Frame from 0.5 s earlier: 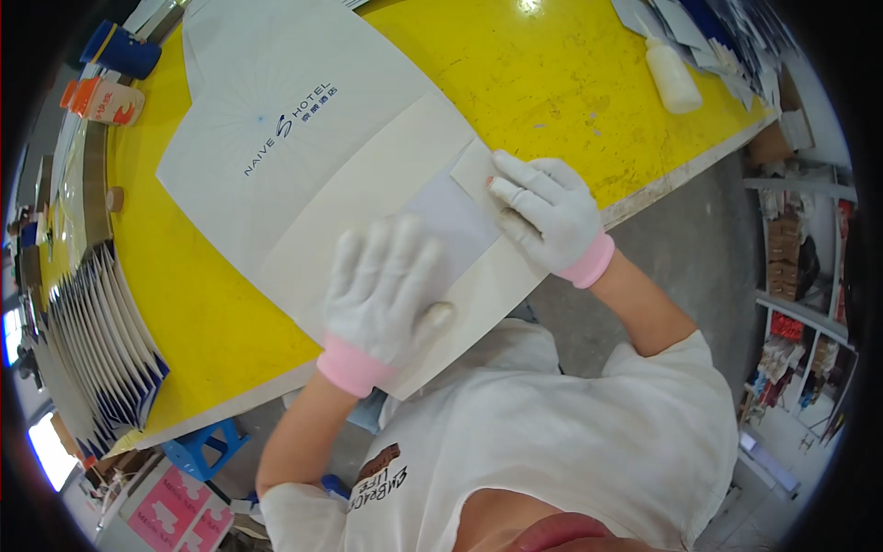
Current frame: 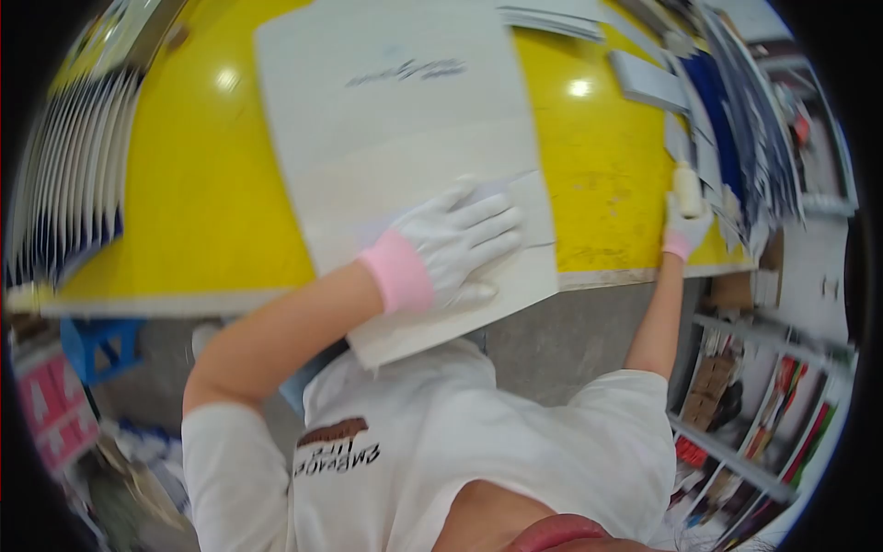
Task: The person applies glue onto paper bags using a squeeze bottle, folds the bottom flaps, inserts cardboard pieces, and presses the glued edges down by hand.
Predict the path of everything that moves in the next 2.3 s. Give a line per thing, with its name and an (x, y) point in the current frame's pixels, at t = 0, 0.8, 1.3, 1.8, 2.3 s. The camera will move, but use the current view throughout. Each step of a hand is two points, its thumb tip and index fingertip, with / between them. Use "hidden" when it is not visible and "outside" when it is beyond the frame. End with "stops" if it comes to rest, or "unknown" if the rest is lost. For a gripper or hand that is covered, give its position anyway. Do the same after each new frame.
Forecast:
white glue squeeze bottle: (687, 190) (370, 193) (389, 147) (553, 149) (622, 163)
right hand: (671, 191)/(703, 197) (425, 236)/(423, 141) (435, 164)/(440, 105) (569, 163)/(585, 124) (630, 175)/(645, 146)

